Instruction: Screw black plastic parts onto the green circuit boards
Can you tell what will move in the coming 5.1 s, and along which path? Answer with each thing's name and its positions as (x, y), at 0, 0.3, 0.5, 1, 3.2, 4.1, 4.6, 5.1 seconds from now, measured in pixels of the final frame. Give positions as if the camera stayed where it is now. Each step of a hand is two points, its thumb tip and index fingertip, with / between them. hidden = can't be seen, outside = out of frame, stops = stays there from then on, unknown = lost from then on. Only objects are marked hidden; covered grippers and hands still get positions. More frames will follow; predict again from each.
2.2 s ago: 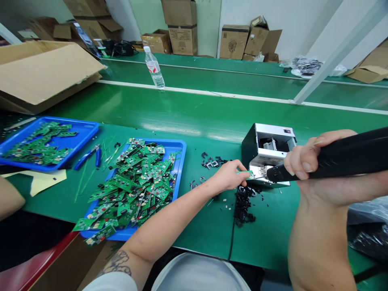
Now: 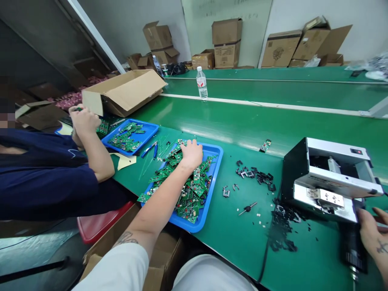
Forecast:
black electric screwdriver: hidden (359, 236) (359, 236) (359, 236) (385, 236) outside outside outside
small green circuit board: hidden (208, 146) (231, 150) (243, 170) (289, 193) stops
left hand: (200, 153)/(199, 150) (208, 145)/(207, 148) (228, 148)/(230, 153) (249, 166)/(246, 167) (289, 192)/(286, 192) (292, 190)/(289, 190) stops

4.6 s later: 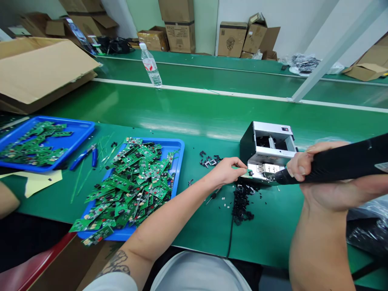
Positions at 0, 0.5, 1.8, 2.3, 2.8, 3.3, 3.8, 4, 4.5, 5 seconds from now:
black electric screwdriver: (339, 164) (320, 143) (344, 158) (332, 158) (325, 155) (316, 152) hidden (316, 161) (309, 187) (292, 191)
small green circuit board: (246, 173) (246, 174) (246, 174) (246, 174) (247, 174) (247, 173) (247, 174) (246, 175) (242, 177) (236, 177)
right hand: outside/(308, 161) outside/(305, 140) outside/(311, 156) outside/(298, 162) unknown

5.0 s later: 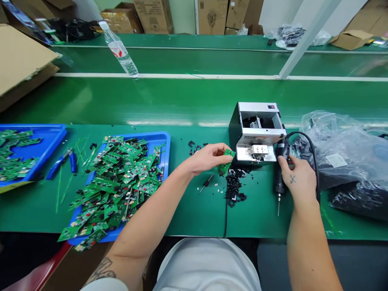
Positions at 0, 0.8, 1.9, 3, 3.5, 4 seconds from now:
black electric screwdriver: (281, 168) (282, 168) (282, 168) (282, 168) (332, 161) hidden
small green circuit board: (226, 162) (230, 159) (242, 182) (234, 158) stops
small black plastic part: hidden (243, 192) (249, 183) hidden hidden hidden
left hand: (233, 158)/(231, 158) (237, 163)/(235, 165) (246, 184)/(247, 181) (237, 159)/(235, 158) (238, 156)/(235, 158) (239, 156)/(234, 155)
right hand: (280, 158)/(287, 156) (250, 196)/(246, 193) (253, 182)/(249, 181) unknown

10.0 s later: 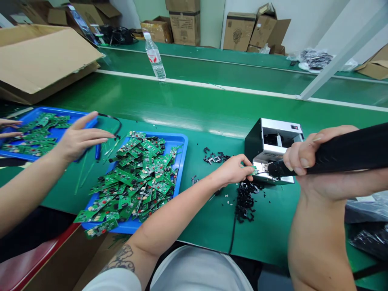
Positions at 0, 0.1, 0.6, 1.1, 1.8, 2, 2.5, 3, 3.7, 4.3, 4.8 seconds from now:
black electric screwdriver: (336, 154) (336, 154) (340, 154) (345, 167) (349, 182) (342, 183) (322, 186) (300, 189) stops
small green circuit board: (250, 170) (251, 170) (252, 170) (228, 116) (237, 117) stops
small green circuit board: hidden hidden hidden hidden hidden hidden hidden (176, 153) (207, 155) (224, 175) (226, 178)
left hand: (255, 170)/(251, 169) (255, 170)/(251, 169) (254, 170)/(251, 168) (227, 126)/(226, 114) (248, 201)/(247, 201) (245, 206)/(255, 196) (171, 168)/(162, 162) (175, 157)/(180, 151) (210, 153)/(210, 155) (226, 178)/(230, 173) (224, 177)/(232, 176)
right hand: outside/(320, 144) outside/(317, 145) outside/(315, 154) unknown

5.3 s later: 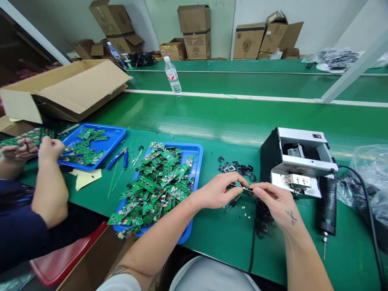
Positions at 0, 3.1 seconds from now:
black electric screwdriver: (328, 205) (356, 155)
small green circuit board: (243, 188) (269, 183)
left hand: (242, 188)/(249, 188) (267, 182)/(270, 184)

